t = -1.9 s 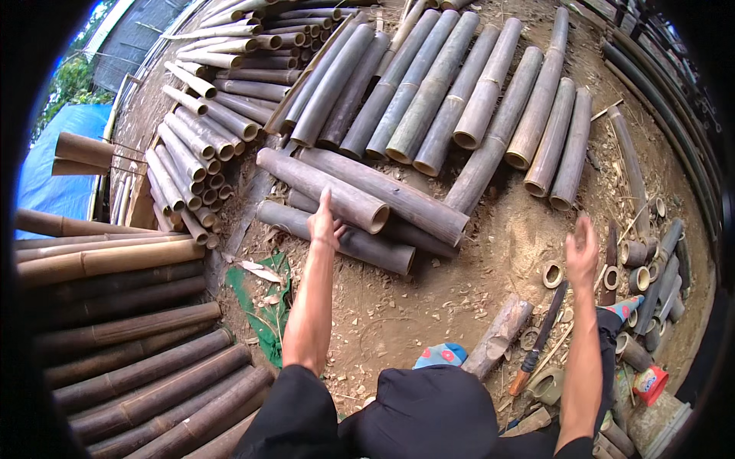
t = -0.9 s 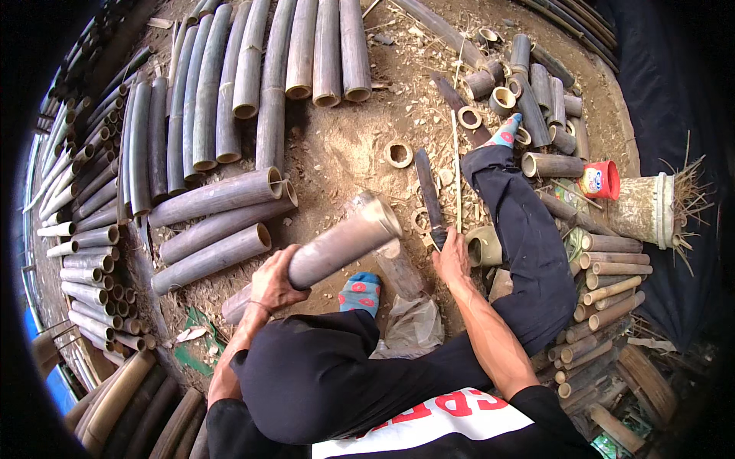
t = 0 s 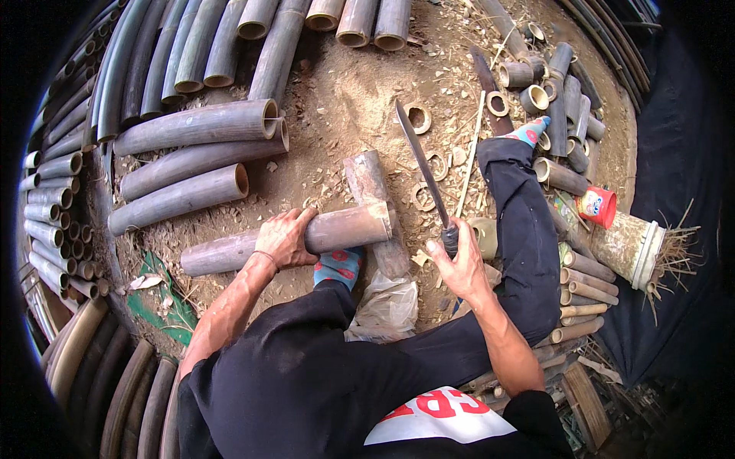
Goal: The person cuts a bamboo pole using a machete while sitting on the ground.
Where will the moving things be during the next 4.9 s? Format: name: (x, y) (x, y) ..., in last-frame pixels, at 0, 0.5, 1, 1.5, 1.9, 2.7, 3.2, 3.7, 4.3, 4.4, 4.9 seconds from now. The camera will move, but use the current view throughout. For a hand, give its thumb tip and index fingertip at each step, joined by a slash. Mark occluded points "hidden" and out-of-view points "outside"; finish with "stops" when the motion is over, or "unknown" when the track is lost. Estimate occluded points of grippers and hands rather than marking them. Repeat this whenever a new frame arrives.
machete: (431, 181) (388, 199) (380, 195) (375, 188) (375, 167) (385, 171) (375, 194) (377, 170) (389, 192) (382, 182) (402, 163)
left hand: (312, 259)/(312, 215) (313, 260)/(308, 221) (314, 256)/(310, 218) (311, 259)/(309, 218) (311, 257)/(308, 216) (311, 248)/(307, 220) (311, 246)/(308, 212) (299, 255)/(303, 213) stops
right hand: (432, 242)/(450, 217) (409, 245)/(421, 229) (403, 241)/(416, 223) (397, 237)/(408, 222) (396, 233)/(408, 216) (397, 235)/(409, 220) (398, 232)/(412, 223) (399, 235)/(411, 211) (405, 232)/(417, 219) (402, 234)/(412, 219) (400, 244)/(411, 223)

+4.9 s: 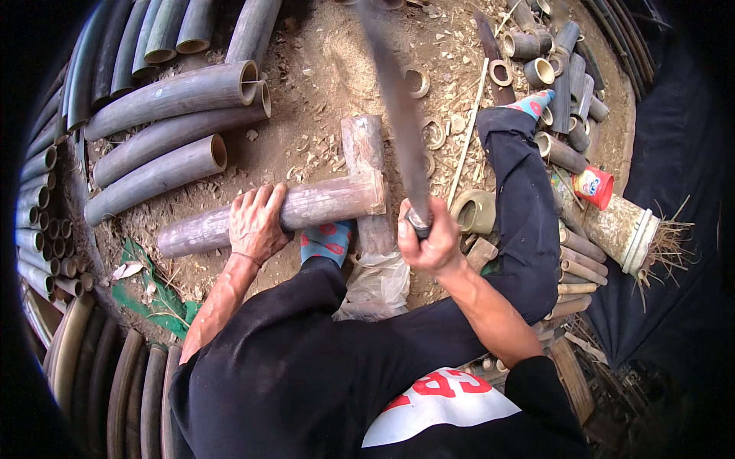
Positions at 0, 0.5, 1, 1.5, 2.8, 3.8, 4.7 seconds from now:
machete: (404, 132) (377, 158) (378, 159) (394, 170) (388, 136) (387, 157) (428, 128)
left hand: (283, 227)/(283, 186) (284, 218)/(284, 186) (280, 238)/(279, 180) (280, 225)/(281, 182) (277, 217)/(275, 184) (271, 214)/(275, 173) (269, 212)/(273, 180)
right hand: (397, 220)/(410, 198) (398, 203)/(410, 190) (398, 202)/(409, 190) (401, 211)/(414, 195) (399, 209)/(411, 190) (401, 204)/(413, 192) (406, 218)/(421, 198)

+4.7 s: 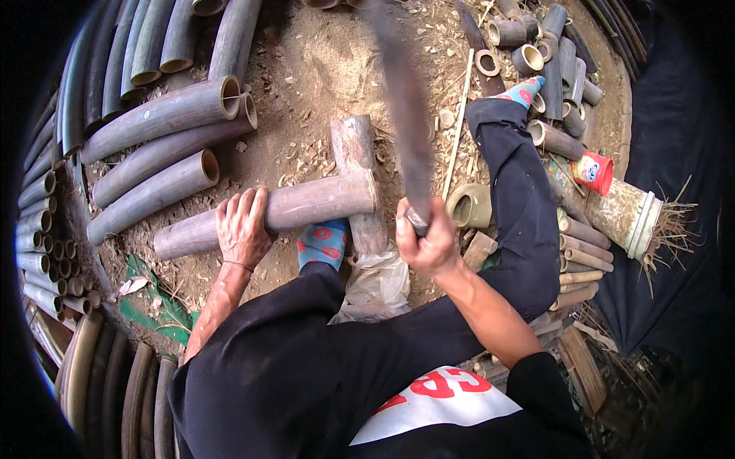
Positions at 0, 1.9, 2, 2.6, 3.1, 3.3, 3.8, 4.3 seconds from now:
machete: (410, 126) (372, 164) (370, 152) (369, 165) (368, 149) (374, 166) (366, 126) (377, 170)
right hand: (393, 219)/(408, 197) (388, 206)/(400, 195) (387, 207)/(400, 194) (390, 205)/(402, 195) (387, 198)/(399, 189) (387, 203)/(400, 190) stops

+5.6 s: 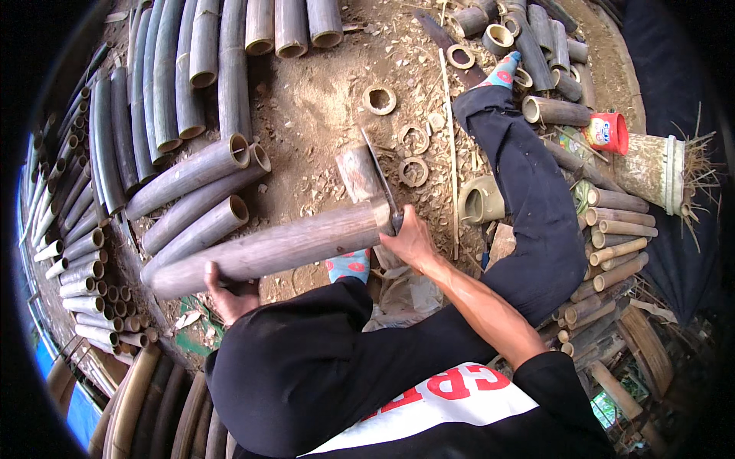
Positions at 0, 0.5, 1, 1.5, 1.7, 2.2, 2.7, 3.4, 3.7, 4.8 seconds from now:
short grey-brown bamboo tube: (270, 250) (295, 243) stops
machete: (382, 181) (382, 183) (365, 181) (369, 152) (367, 185) (366, 153) (372, 188) (372, 190) (377, 199) (365, 192)
left hand: (206, 263)/(220, 250) (297, 269)/(293, 261) (322, 258)/(317, 223) (323, 256)/(317, 225) (322, 254)/(316, 224) (319, 249)/(314, 222) (322, 243)/(315, 219) (308, 262)/(309, 215) (309, 260)/(306, 219) (309, 247)/(303, 220)
right hand: (378, 232)/(400, 212) (406, 233)/(416, 216) (397, 231)/(405, 209) (390, 230)/(399, 210) (395, 230)/(405, 215) (390, 229)/(399, 208) (399, 224)/(406, 209) (398, 232)/(408, 215) (394, 226)/(404, 212) (397, 224)/(405, 210)

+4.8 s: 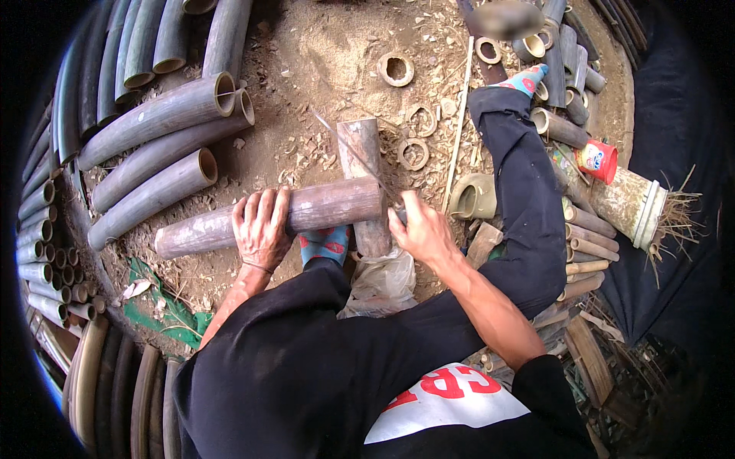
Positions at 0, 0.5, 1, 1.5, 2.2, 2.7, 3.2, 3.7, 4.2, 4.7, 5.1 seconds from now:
machete: (364, 166) (368, 159) (363, 131) (380, 180) (378, 158) (372, 155) (388, 127) (372, 168) (368, 154) (373, 163) (377, 169)
left hand: (286, 218)/(285, 187) (287, 232)/(284, 190) (284, 228)/(281, 197) (286, 228)/(284, 192) (288, 226)/(284, 194) (276, 234)/(287, 182) (275, 234)/(281, 188) (279, 226)/(284, 189) (280, 223)/(283, 191) (274, 239)/(274, 184) (274, 236)/(274, 191)

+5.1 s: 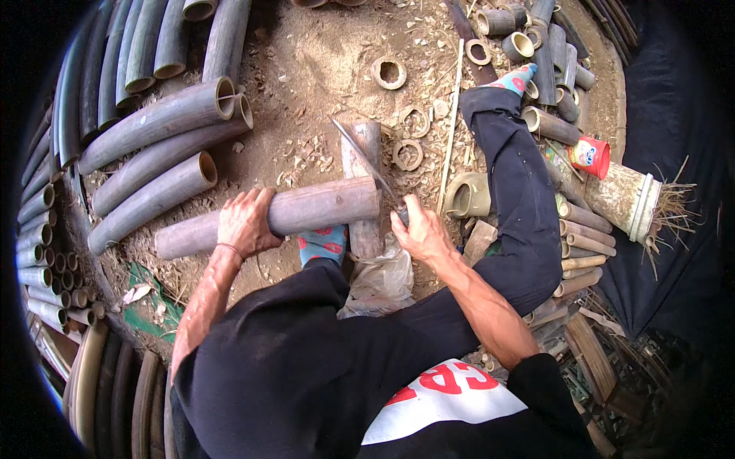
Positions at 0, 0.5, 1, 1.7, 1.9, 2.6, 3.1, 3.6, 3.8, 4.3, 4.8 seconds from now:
short grey-brown bamboo tube: (268, 216) (268, 218) (268, 219) (267, 224) (269, 222) (274, 227) (274, 228) (252, 217) (259, 96) outside outside
machete: (372, 171) (363, 147) (395, 125) (398, 126) (375, 168) (371, 155) (388, 137) (420, 134) (416, 152) stops
left hand: (273, 239)/(273, 195) (273, 236)/(271, 198) (275, 233)/(272, 196) (272, 227)/(268, 200) (275, 237)/(271, 200) (282, 252)/(283, 205) (283, 250)/(284, 203) (276, 242)/(296, 200) (300, 173)/(339, 144) (279, 207)/(275, 196) (155, 102)/(132, 161)
right hand: (395, 214)/(405, 198) (387, 213)/(399, 196) (390, 217)/(401, 199) (390, 217)/(401, 199) (392, 215)/(404, 207) (392, 225)/(405, 207) (391, 217)/(405, 201) (384, 208)/(403, 164) (332, 231)/(357, 164) outside (383, 194)/(407, 169)

